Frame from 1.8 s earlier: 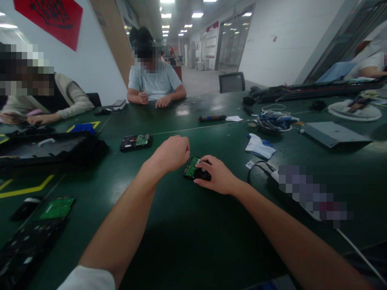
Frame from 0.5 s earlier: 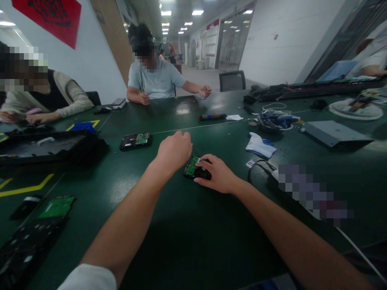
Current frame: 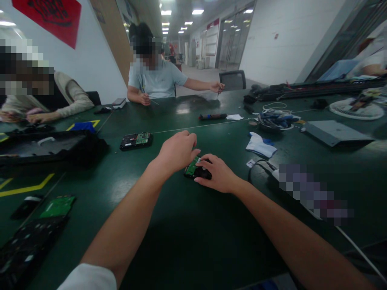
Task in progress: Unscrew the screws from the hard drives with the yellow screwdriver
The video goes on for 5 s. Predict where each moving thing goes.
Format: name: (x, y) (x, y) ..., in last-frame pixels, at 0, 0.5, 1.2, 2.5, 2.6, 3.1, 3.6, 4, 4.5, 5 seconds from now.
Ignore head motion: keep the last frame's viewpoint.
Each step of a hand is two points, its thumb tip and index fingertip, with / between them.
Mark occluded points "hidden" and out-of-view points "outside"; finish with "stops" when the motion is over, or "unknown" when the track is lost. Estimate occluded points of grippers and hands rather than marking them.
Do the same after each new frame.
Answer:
left hand: (196, 151)/(193, 147) (191, 154)/(193, 148) (192, 149)/(187, 148) (183, 149)/(187, 151) (184, 150)/(189, 151) (195, 151)/(197, 147) (199, 149)/(201, 143) (197, 147)/(192, 144) (205, 133)/(200, 144) (201, 129)/(197, 137)

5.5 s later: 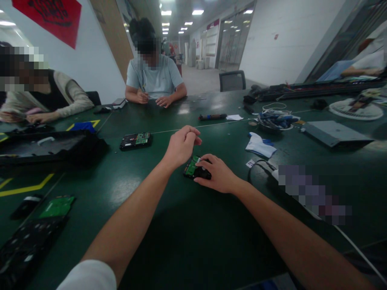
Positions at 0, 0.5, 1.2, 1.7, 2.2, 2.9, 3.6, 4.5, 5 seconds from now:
yellow and black screwdriver: (195, 142) hidden hidden (192, 142) (190, 136) (192, 134) stops
left hand: (193, 134)/(199, 136) (194, 142)/(190, 141) (191, 150)/(197, 143) (197, 148)/(198, 137) (192, 143)/(195, 127) (194, 139)/(192, 130) (199, 139)/(193, 129) (193, 137)/(199, 130) (197, 139)/(198, 130)

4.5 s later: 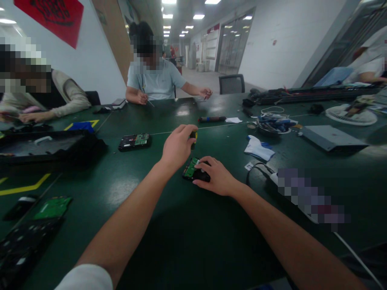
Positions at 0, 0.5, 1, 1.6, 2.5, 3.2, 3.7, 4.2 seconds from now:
left hand: (192, 139)/(198, 132) (196, 141)/(198, 132) (195, 141)/(192, 130) (198, 141)/(192, 131) (196, 139)/(198, 134) (201, 143)/(199, 134) (198, 140)/(195, 133) (197, 140)/(198, 132)

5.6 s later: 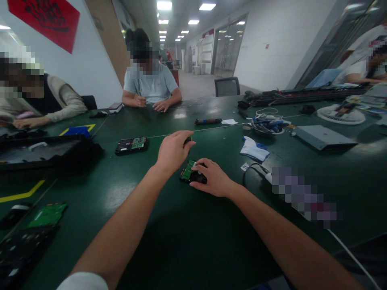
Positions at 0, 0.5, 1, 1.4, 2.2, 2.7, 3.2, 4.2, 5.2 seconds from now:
yellow and black screwdriver: (187, 141) (188, 140) (188, 140) (188, 148) (189, 150) (192, 150) (190, 150) hidden (184, 140)
left hand: (193, 143)/(194, 135) (196, 145)/(187, 133) (193, 139)/(196, 137) (189, 131)/(192, 143) (195, 140)/(194, 143) (199, 138)/(200, 142) (193, 140)/(196, 144) (191, 139)/(189, 133) (189, 146)/(184, 133)

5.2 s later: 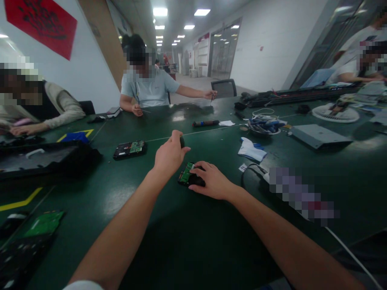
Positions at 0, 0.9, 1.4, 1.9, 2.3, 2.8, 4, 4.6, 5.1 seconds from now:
yellow and black screwdriver: (182, 143) (183, 142) (184, 147) (188, 144) (188, 150) (188, 155) (185, 151) stops
left hand: (187, 149)/(181, 136) (192, 146)/(185, 137) (193, 146)/(187, 143) (196, 148)/(197, 144) (193, 144)/(192, 146) (191, 148)/(192, 150) (188, 145)/(190, 149) (190, 145)/(192, 149) (187, 143)/(191, 147)

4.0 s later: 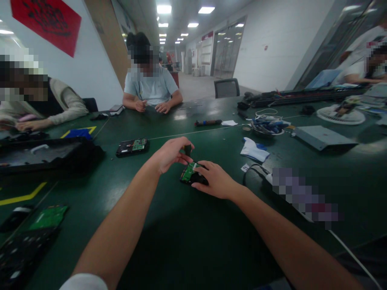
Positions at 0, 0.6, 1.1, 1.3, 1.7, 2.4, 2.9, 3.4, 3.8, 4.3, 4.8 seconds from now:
right hand: (193, 186)/(193, 171) (192, 186)/(192, 172) (193, 187)/(192, 171) (193, 187)/(192, 171) (193, 187)/(192, 171) (193, 186)/(193, 171) (192, 186)/(193, 171) (193, 181)/(196, 166) (229, 163)/(245, 147) (242, 160)/(258, 150) (215, 161)/(213, 159)

